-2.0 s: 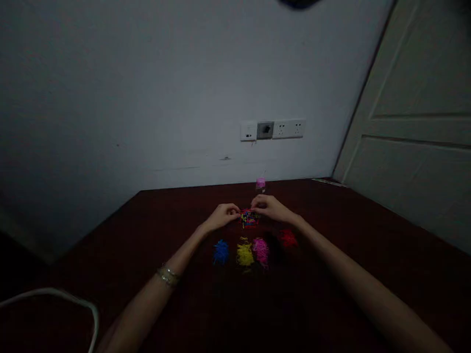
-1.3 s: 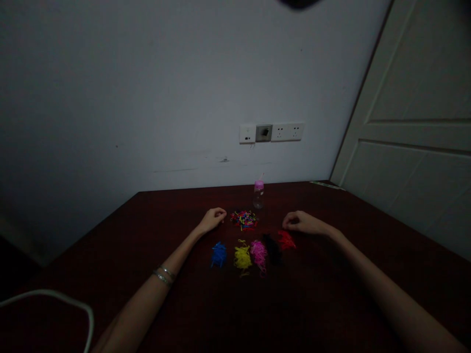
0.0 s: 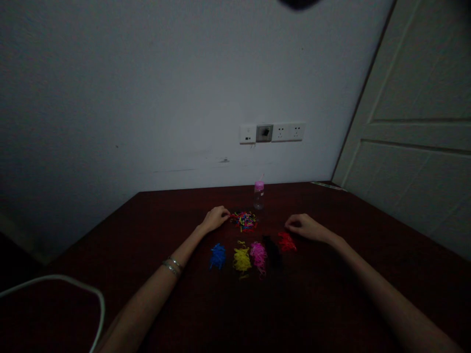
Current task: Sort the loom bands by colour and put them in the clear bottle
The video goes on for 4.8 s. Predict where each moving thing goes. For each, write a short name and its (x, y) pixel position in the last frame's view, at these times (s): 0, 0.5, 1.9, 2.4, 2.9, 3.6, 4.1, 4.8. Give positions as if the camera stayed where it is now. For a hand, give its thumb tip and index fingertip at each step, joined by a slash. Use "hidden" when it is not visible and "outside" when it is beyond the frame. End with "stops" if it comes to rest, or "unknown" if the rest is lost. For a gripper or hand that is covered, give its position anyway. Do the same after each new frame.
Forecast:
yellow loom band: hidden hidden hidden hidden hidden hidden (229, 199) (239, 242)
left hand: (228, 216)/(230, 217) (236, 218)/(239, 219) (228, 219)/(230, 218) (230, 221)/(230, 221) (228, 220)/(230, 221) (228, 220)/(230, 222) (228, 201)/(228, 203) (235, 244)/(237, 245)
right hand: (288, 228)/(285, 230) (273, 224)/(267, 219) (289, 226)/(285, 225) (287, 224)/(285, 225) (287, 226)/(284, 228) stops

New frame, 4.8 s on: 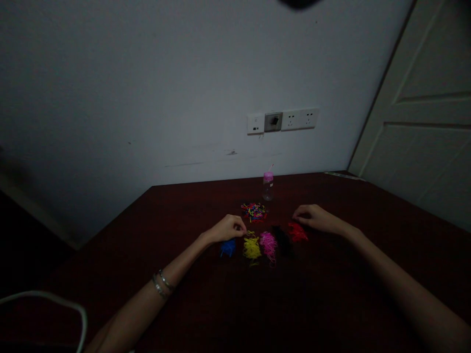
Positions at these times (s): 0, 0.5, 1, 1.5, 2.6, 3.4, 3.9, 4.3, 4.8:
yellow loom band: hidden hidden hidden hidden hidden hidden hidden (245, 209) (262, 221)
left hand: (244, 234)/(247, 235) (226, 208)/(227, 211) (220, 208)/(220, 213) (221, 211)/(221, 216) (220, 212)/(221, 215) (252, 222)/(247, 223) (244, 217)/(245, 219) (242, 211)/(242, 212) (257, 220)/(259, 222)
right hand: (296, 219)/(293, 221) (291, 218)/(288, 218) (270, 214)/(266, 215) (269, 214)/(267, 217) (300, 215)/(302, 220) (303, 211)/(308, 217) (304, 211)/(308, 217) (303, 210)/(304, 215) (270, 223)/(265, 217)

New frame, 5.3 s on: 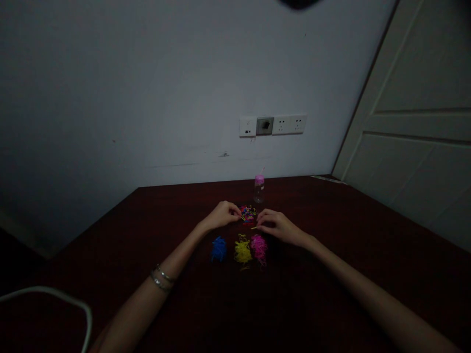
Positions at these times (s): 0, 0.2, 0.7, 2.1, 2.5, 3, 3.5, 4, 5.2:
yellow loom band: (255, 227) (245, 233) hidden hidden hidden hidden hidden hidden hidden
red loom band: hidden hidden hidden hidden hidden (254, 219) (281, 219) hidden hidden
left hand: (239, 219)/(242, 218) (226, 211)/(228, 212) (230, 216)/(230, 217) (228, 210)/(230, 211) (236, 210)/(237, 211) (251, 220)/(253, 221) (237, 210)/(239, 210) (230, 210)/(231, 210) (231, 219)/(232, 219)
right hand: (258, 229)/(257, 230) (250, 232)/(249, 233) (260, 217)/(255, 218) (273, 213)/(270, 214) (265, 214)/(262, 214) (256, 223)/(254, 225) (283, 218)/(283, 221) (282, 213)/(281, 215) (278, 217)/(276, 219)

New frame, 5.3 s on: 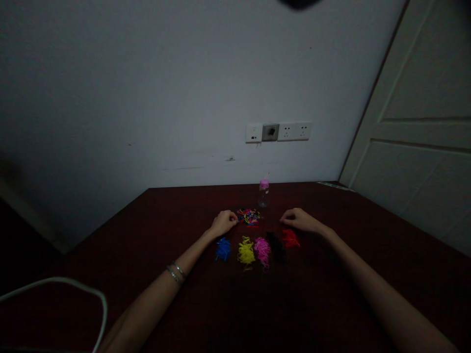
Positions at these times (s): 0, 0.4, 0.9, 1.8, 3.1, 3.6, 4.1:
left hand: (236, 221)/(237, 221) (234, 221)/(237, 222) (227, 221)/(230, 223) (218, 219)/(217, 221) (217, 220)/(217, 221) (221, 220)/(222, 221) (244, 228)/(246, 227)
right hand: (283, 221)/(281, 224) (282, 222)/(281, 224) (283, 219)/(281, 221) (266, 226)/(264, 226) (293, 224)/(292, 225) (296, 222)/(294, 223) (293, 226)/(290, 228)

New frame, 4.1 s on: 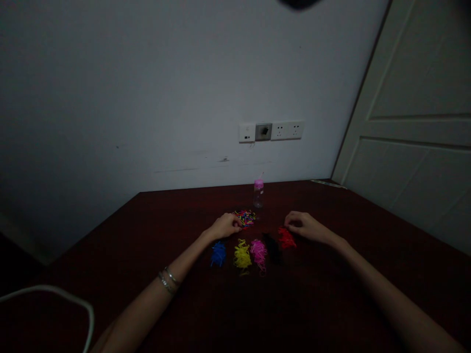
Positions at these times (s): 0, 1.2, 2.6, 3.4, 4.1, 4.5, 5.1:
left hand: (240, 230)/(242, 229) (240, 228)/(243, 230) (247, 213)/(249, 212) (213, 213)/(216, 213) stops
right hand: (288, 227)/(286, 228) (288, 228)/(286, 229) (289, 224)/(286, 226) (248, 232)/(251, 231) (257, 225)/(257, 226) (280, 223)/(279, 226) (291, 227)/(290, 228)

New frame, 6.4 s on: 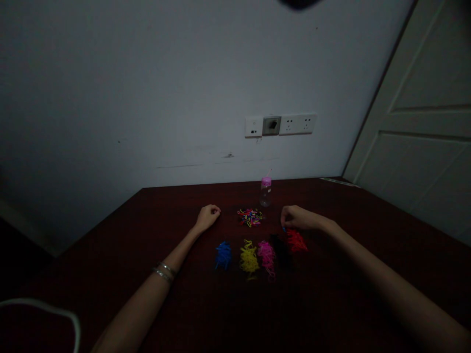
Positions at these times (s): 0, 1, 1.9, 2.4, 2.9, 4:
blue loom band: (284, 229) (262, 220) (223, 242) hidden hidden hidden
left hand: (218, 212)/(220, 212) (259, 221)/(260, 219) (222, 241)/(223, 240) (225, 229)/(226, 229) (242, 225)/(239, 223) (236, 219)/(238, 220)
right hand: (288, 224)/(284, 227) (266, 218)/(263, 218) (271, 215)/(268, 216) (273, 214)/(271, 215) (278, 212)/(275, 214) (278, 213)/(275, 215)

